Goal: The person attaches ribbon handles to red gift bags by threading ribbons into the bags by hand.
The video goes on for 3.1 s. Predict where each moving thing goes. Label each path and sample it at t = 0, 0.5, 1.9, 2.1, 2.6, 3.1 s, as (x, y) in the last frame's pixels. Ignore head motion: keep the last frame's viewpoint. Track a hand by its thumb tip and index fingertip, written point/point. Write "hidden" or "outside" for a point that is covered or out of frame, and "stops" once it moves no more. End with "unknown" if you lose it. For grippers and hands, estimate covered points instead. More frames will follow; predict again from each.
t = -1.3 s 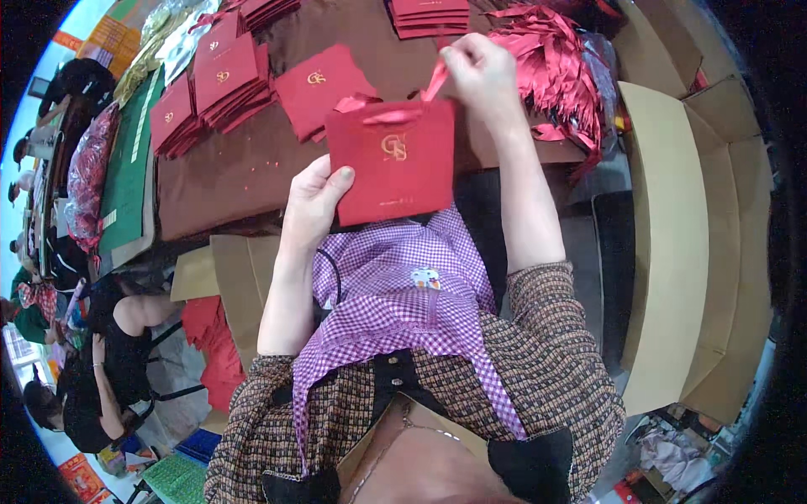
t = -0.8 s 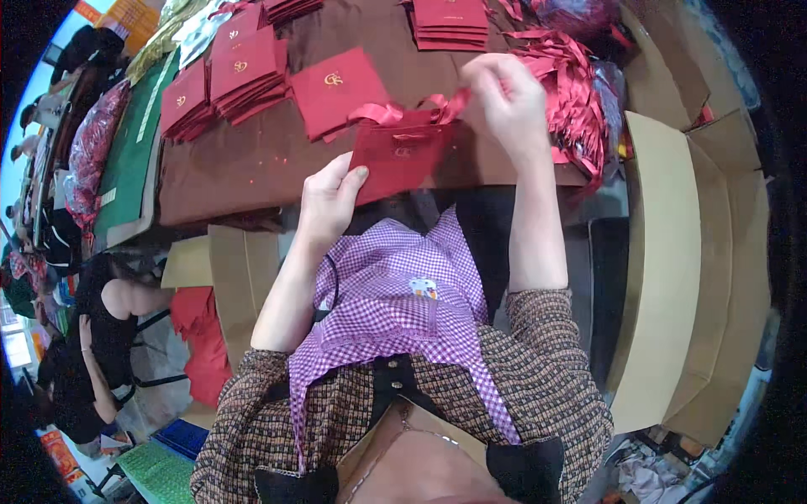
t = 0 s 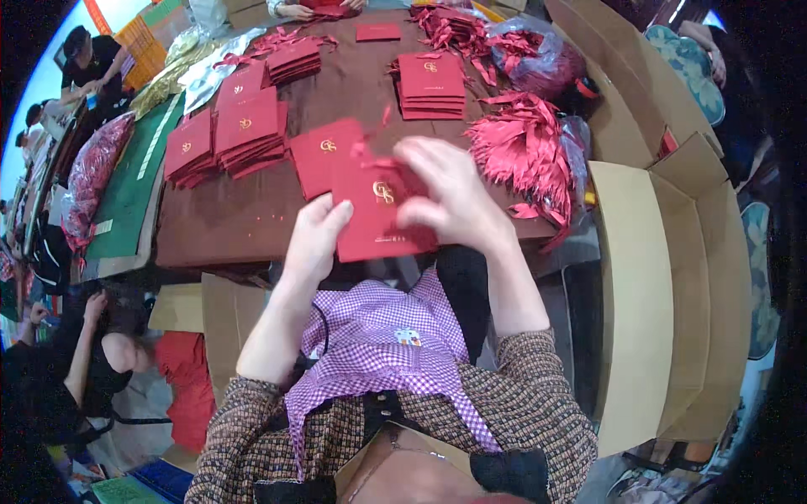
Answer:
red gift bag with ribbon handles: (382, 208) (459, 129) (480, 22) (435, 79) (439, 90) hidden
left hand: (353, 204)/(364, 196) (230, 317)/(279, 283) (294, 233)/(306, 227) (287, 221)/(297, 217) (308, 188)/(312, 182) (90, 344)/(94, 85)
right hand: (407, 210)/(405, 157) (496, 141)/(488, 122) (481, 26)/(486, 7) (439, 85)/(437, 65) (452, 103)/(451, 83) (449, 55)/(435, 35)

